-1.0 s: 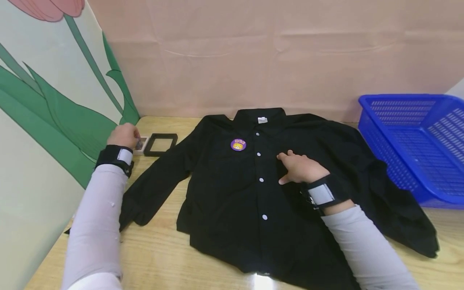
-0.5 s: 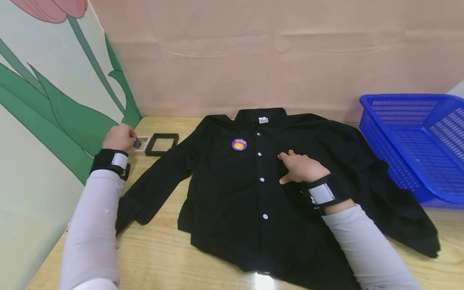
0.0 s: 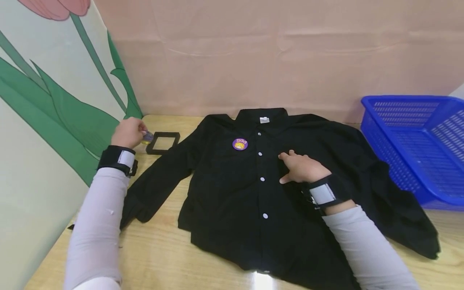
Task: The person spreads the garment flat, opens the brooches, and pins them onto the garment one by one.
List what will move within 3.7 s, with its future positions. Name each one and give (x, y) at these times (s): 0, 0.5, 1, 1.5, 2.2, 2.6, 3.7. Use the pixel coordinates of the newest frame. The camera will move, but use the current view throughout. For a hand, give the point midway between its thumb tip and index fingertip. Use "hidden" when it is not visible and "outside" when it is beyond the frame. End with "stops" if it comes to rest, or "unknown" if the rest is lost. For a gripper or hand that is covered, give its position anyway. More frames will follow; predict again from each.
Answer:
round blue and yellow brooch: (147, 138) (164, 132) (185, 132) (208, 139) (231, 139) (244, 140) (278, 144)
left hand: (157, 131) (173, 125) (195, 125) (218, 132) (242, 131) (254, 132) (292, 137)

